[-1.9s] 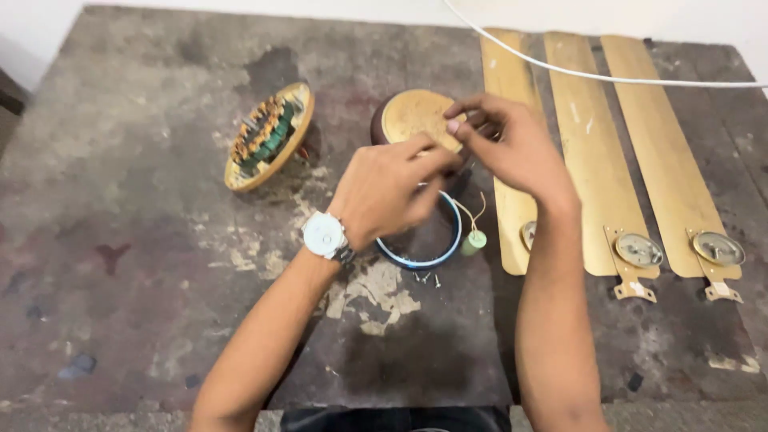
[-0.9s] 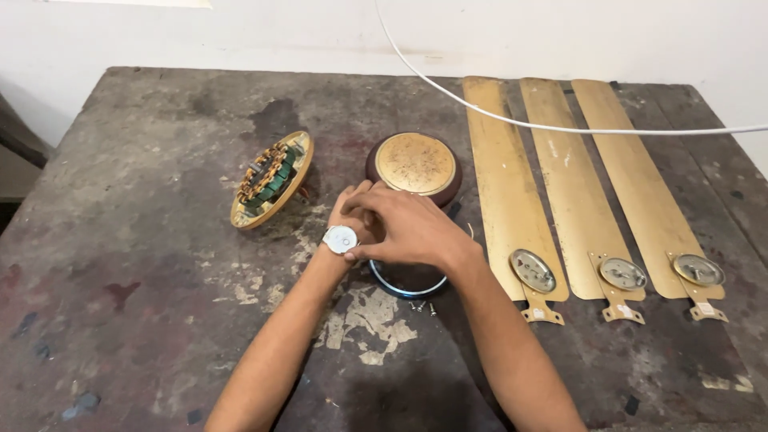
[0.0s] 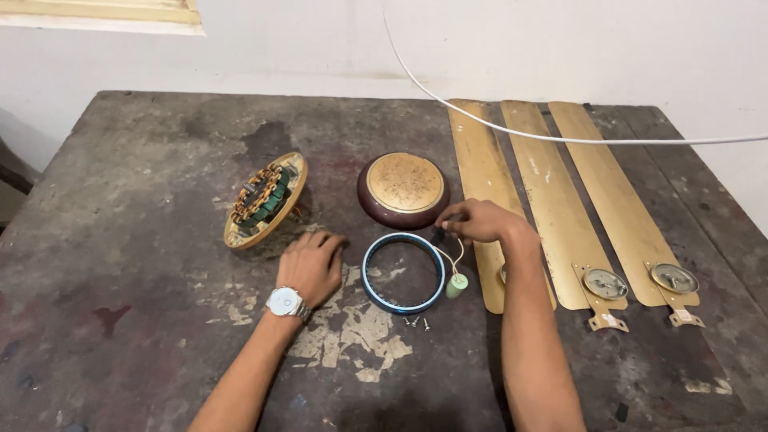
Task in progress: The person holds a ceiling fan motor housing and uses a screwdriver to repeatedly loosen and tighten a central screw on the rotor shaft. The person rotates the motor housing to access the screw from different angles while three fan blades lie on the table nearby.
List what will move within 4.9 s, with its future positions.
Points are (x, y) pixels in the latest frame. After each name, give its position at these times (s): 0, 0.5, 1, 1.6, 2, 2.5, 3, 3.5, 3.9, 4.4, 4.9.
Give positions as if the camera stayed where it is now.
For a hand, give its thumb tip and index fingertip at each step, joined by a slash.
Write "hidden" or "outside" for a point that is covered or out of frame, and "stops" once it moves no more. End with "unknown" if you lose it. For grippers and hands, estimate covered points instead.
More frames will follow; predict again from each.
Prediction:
gold fan motor housing with copper coils: (265, 200) (265, 200) (265, 200) (265, 200) (265, 200) (265, 200) (265, 200) (245, 210) (245, 211) (258, 200) (299, 206)
black-handled screwdriver: (439, 234) (447, 231) (444, 178) (438, 182) (457, 193) (464, 218) (463, 215) (436, 206) (404, 194) (386, 203) (377, 191)
left hand: (336, 250)/(341, 239) (340, 254)/(347, 246) (341, 250)/(343, 243) (370, 275)/(371, 251) (365, 274)/(365, 250) (434, 241)/(411, 170) (422, 211)/(406, 174) (235, 226)/(259, 223) (250, 237)/(260, 222) (273, 242)/(250, 219) (297, 247)/(277, 215)
right hand: (450, 229)/(441, 226) (447, 246)/(442, 231) (445, 176)/(447, 163) (431, 183)/(440, 161) (447, 190)/(458, 170) (455, 209)/(454, 187) (455, 209)/(453, 187) (428, 203)/(428, 177) (399, 194)/(399, 161) (380, 201)/(382, 167) (372, 193)/(384, 172)

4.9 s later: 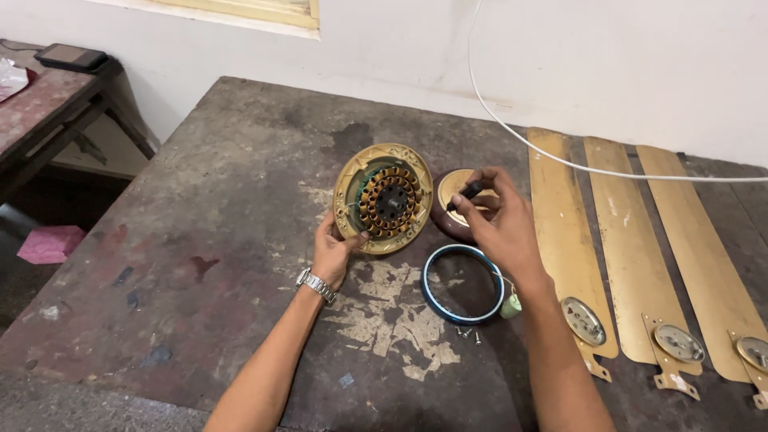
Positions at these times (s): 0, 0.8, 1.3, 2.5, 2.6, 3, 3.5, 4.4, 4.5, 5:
gold fan motor housing with copper coils: (383, 198) (396, 210) (408, 216) (415, 211) (414, 213) (411, 214) (418, 217) stops
black-handled screwdriver: (462, 197) (456, 221) (461, 264) (456, 281) (458, 279) (450, 276) (447, 276) (452, 281) stops
left hand: (365, 237)/(352, 204) (371, 246)/(364, 202) (370, 250)/(372, 208) (371, 246)/(379, 209) (371, 248)/(380, 211) (375, 247)/(378, 210) (377, 248)/(384, 219) (368, 246)/(378, 211) (369, 246)/(378, 210) (379, 234)/(381, 209)
right hand: (456, 198)/(470, 181) (453, 225)/(455, 215) (451, 262)/(459, 253) (449, 267)/(441, 269) (451, 266)/(441, 269) (445, 266)/(436, 269) (441, 269)/(432, 269) (447, 265)/(439, 275) (451, 264)/(441, 274) (454, 265)/(443, 275)

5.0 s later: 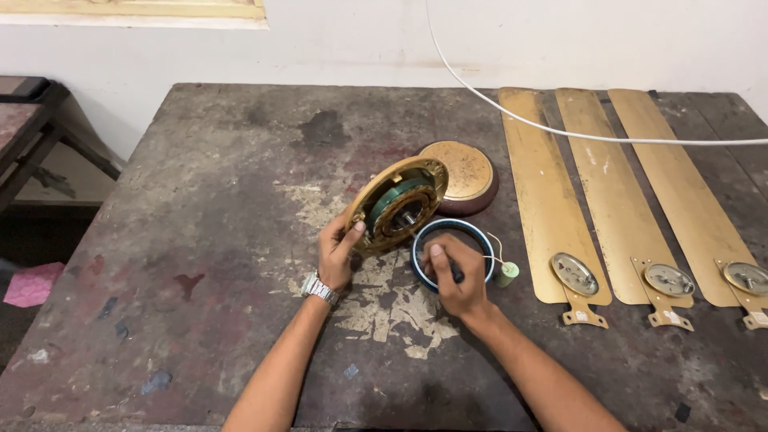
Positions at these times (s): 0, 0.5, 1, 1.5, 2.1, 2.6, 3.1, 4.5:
black-handled screwdriver: (444, 260) (455, 251) (455, 243) (444, 250) (455, 242) (441, 250) (445, 245) (480, 246)
right hand: (438, 247)/(430, 258) (448, 237)/(437, 252) (442, 230)/(434, 248) (435, 234)/(427, 251) (446, 228)/(434, 242) (436, 236)/(428, 253) (438, 233)/(432, 251) (493, 240)/(479, 261)

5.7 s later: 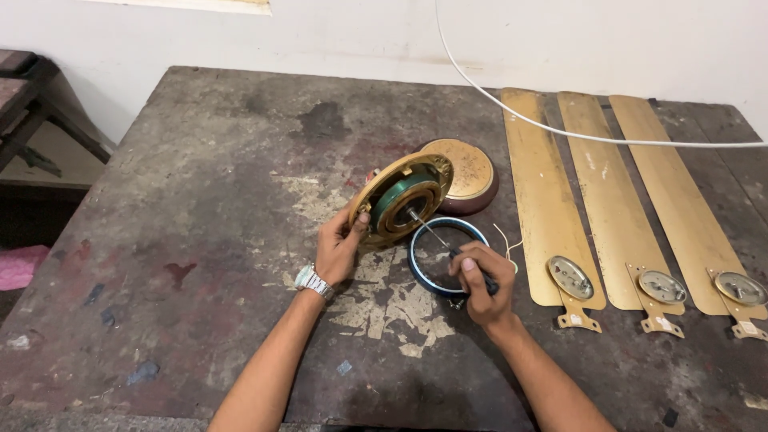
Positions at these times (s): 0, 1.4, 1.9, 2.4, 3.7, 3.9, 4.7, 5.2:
right hand: (468, 260)/(455, 269) (455, 252)/(447, 242) stops

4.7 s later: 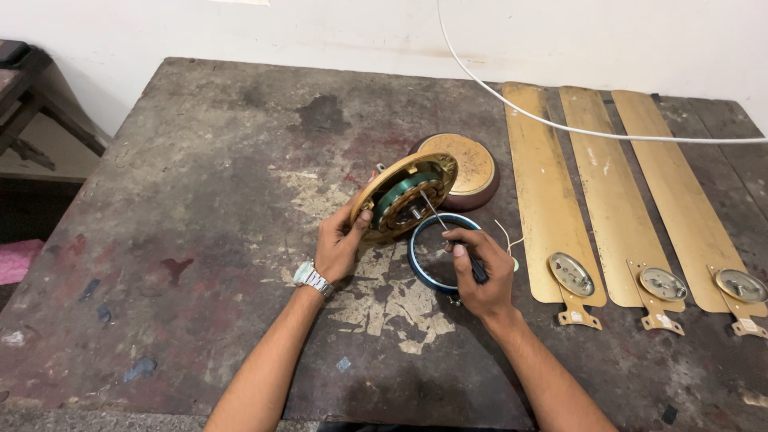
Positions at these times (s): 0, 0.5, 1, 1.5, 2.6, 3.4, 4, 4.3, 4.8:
black-handled screwdriver: (458, 246) (458, 246) (462, 247) (460, 251) (448, 249) (449, 224) (462, 218) (464, 218) (470, 218)
right hand: (458, 245)/(450, 234) (457, 245)/(450, 234) (462, 245)/(453, 238) (464, 247)/(455, 244) (448, 255)/(454, 233) (457, 241)/(450, 219) (456, 227)/(466, 214) (457, 229)/(471, 208) (469, 227)/(480, 212)

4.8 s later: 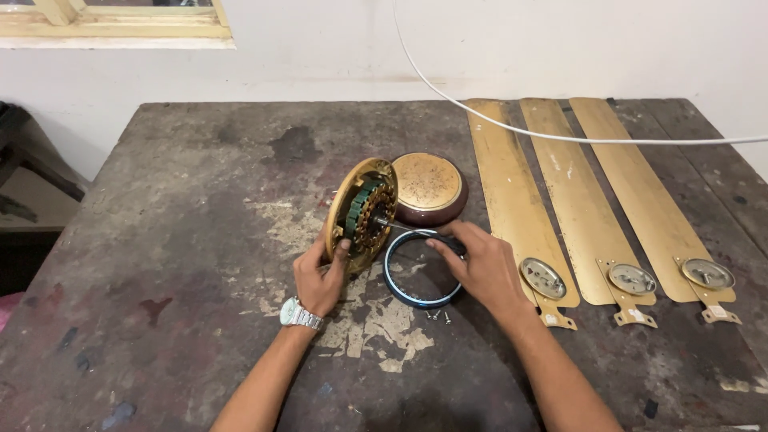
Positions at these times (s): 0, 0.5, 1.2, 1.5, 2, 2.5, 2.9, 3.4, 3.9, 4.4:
left hand: (345, 242)/(330, 218) (348, 243)/(332, 216) (350, 244)/(332, 214) (349, 245)/(333, 216) (349, 244)/(333, 214) (349, 243)/(333, 216) (350, 244)/(334, 215) (350, 242)/(335, 214) (351, 244)/(335, 215) (360, 247)/(343, 218)

